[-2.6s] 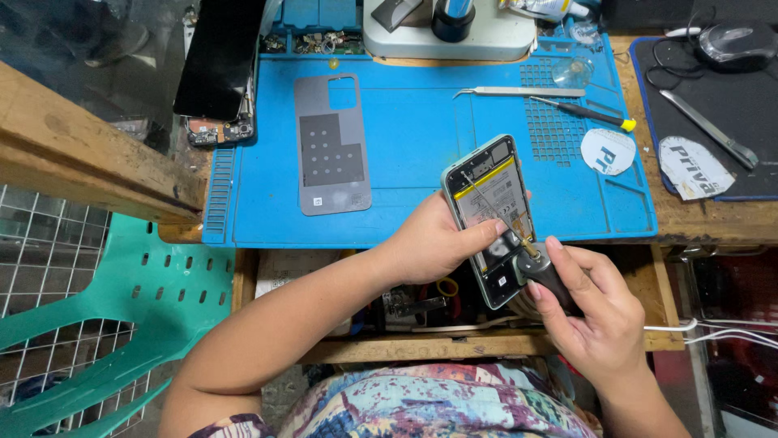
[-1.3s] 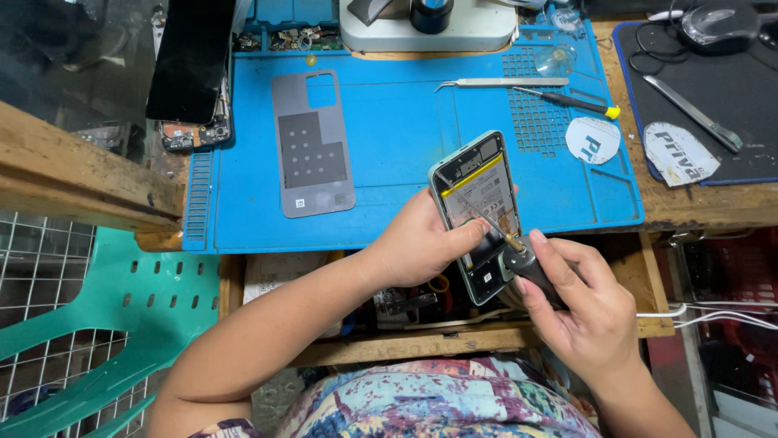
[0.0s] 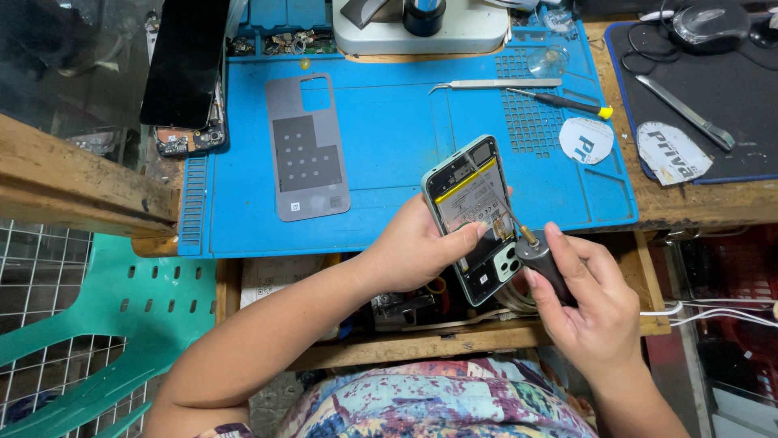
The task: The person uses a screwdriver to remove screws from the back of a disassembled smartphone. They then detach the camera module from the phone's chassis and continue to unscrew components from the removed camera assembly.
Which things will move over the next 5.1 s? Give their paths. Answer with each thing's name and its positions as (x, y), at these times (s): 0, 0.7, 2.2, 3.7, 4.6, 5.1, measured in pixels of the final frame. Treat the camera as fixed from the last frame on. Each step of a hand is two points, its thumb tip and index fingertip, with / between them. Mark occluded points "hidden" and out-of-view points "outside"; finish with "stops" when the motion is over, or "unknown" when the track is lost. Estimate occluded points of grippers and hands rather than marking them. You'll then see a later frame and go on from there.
dark gray electric screwdriver: (543, 263) (541, 268) (569, 270) (541, 275) (564, 267) (561, 268)
right hand: (532, 272)/(549, 227) (531, 280)/(545, 233) (557, 282)/(573, 231) (531, 285)/(547, 236) (551, 274)/(572, 225) (546, 275)/(568, 229)

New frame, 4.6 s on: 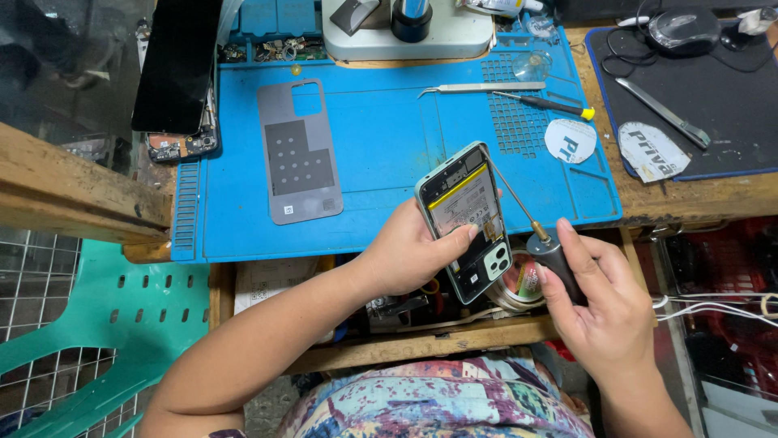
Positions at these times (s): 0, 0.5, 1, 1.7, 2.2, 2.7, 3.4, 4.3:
smartphone with exposed battery: (466, 221) (465, 222) (463, 223) (450, 191) (479, 209) (472, 185) stops
dark gray electric screwdriver: (554, 263) (551, 264) (546, 262) (536, 290) (577, 262) (521, 271) (499, 271) (500, 269)
left hand: (474, 232)/(489, 190) (475, 234)/(492, 194) (472, 233)/(489, 193) (434, 183)/(470, 173) (432, 185)/(450, 167) (447, 205)/(464, 155) (435, 231)/(462, 155) (437, 230)/(464, 154)
right hand: (541, 270)/(561, 222) (537, 271)/(557, 226) (532, 268)/(555, 221) (567, 288)/(515, 260) (604, 254)/(567, 221) (512, 283)/(524, 236) (491, 284)/(499, 238) (494, 280)/(501, 236)

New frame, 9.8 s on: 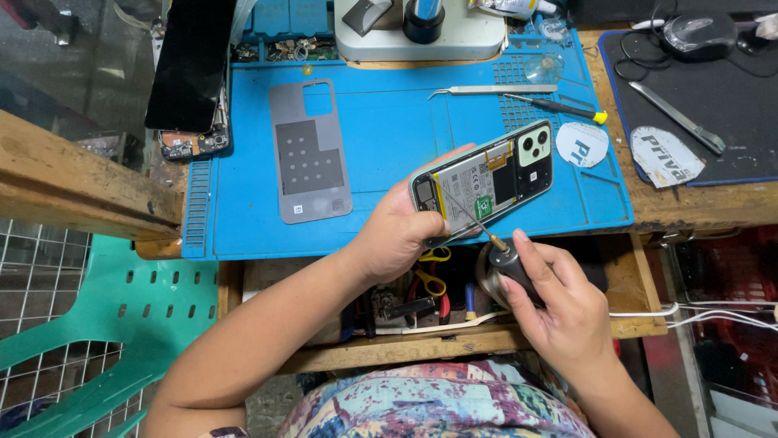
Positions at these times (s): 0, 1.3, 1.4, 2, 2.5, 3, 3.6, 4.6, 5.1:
dark gray electric screwdriver: (512, 268) (531, 263) (531, 262) (532, 261) (530, 262) (530, 265) (531, 274) (514, 286) (508, 311)
right hand: (505, 280)/(516, 233) (520, 274)/(536, 227) (521, 273)/(538, 226) (523, 272)/(541, 225) (519, 272)/(537, 225) (521, 277)/(536, 226) (521, 288)/(536, 240) (510, 307)/(519, 259) (516, 336)/(512, 291)

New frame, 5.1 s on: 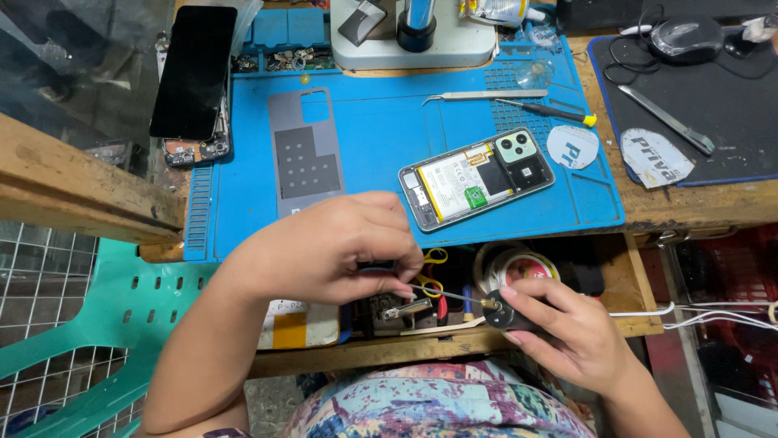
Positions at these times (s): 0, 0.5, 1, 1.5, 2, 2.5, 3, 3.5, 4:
dark gray electric screwdriver: (503, 310) (569, 286) (577, 282) (565, 284) (530, 273) (518, 272) (526, 272) (539, 267) (549, 263)
left hand: (406, 300)/(399, 277) (281, 131)/(261, 141) (400, 192)/(361, 116) (452, 244)/(409, 166) (455, 222)/(450, 173) (459, 222)/(458, 176) stops
right hand: (512, 335)/(507, 291) (562, 304)/(576, 258) (565, 295)/(586, 251) (555, 295)/(573, 253) (524, 287)/(537, 243) (513, 286)/(522, 244) (519, 283)/(529, 241) (531, 275)/(546, 233) (538, 271)/(555, 229)

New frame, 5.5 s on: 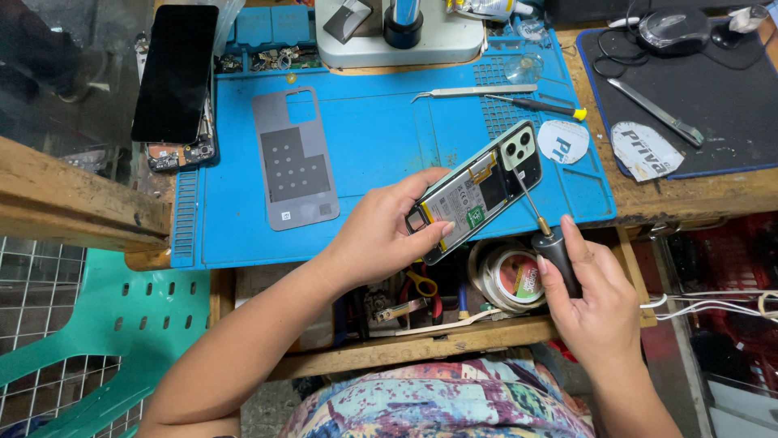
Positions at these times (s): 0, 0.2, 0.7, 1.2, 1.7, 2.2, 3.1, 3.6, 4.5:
smartphone with exposed battery: (473, 191) (472, 191) (476, 184) (503, 199) (478, 216) (441, 213) (436, 208) stops
dark gray electric screwdriver: (554, 253) (555, 253) (560, 284) (530, 277) (512, 291) (532, 280) (488, 276) (486, 274) (496, 273)
left hand: (447, 229)/(452, 175) (448, 228)/(453, 174) (444, 218)/(452, 171) (464, 264)/(462, 208) (451, 231)/(480, 186) (426, 220)/(449, 157) (438, 200)/(456, 165) (437, 198)/(456, 166) (446, 211)/(456, 165)
right hand: (542, 263)/(565, 217) (543, 263)/(567, 218) (583, 288)/(569, 233) (552, 281)/(524, 227) (523, 299)/(504, 237) (534, 291)/(535, 233) (483, 292)/(489, 245) (481, 289)/(485, 241) (492, 288)/(501, 240)

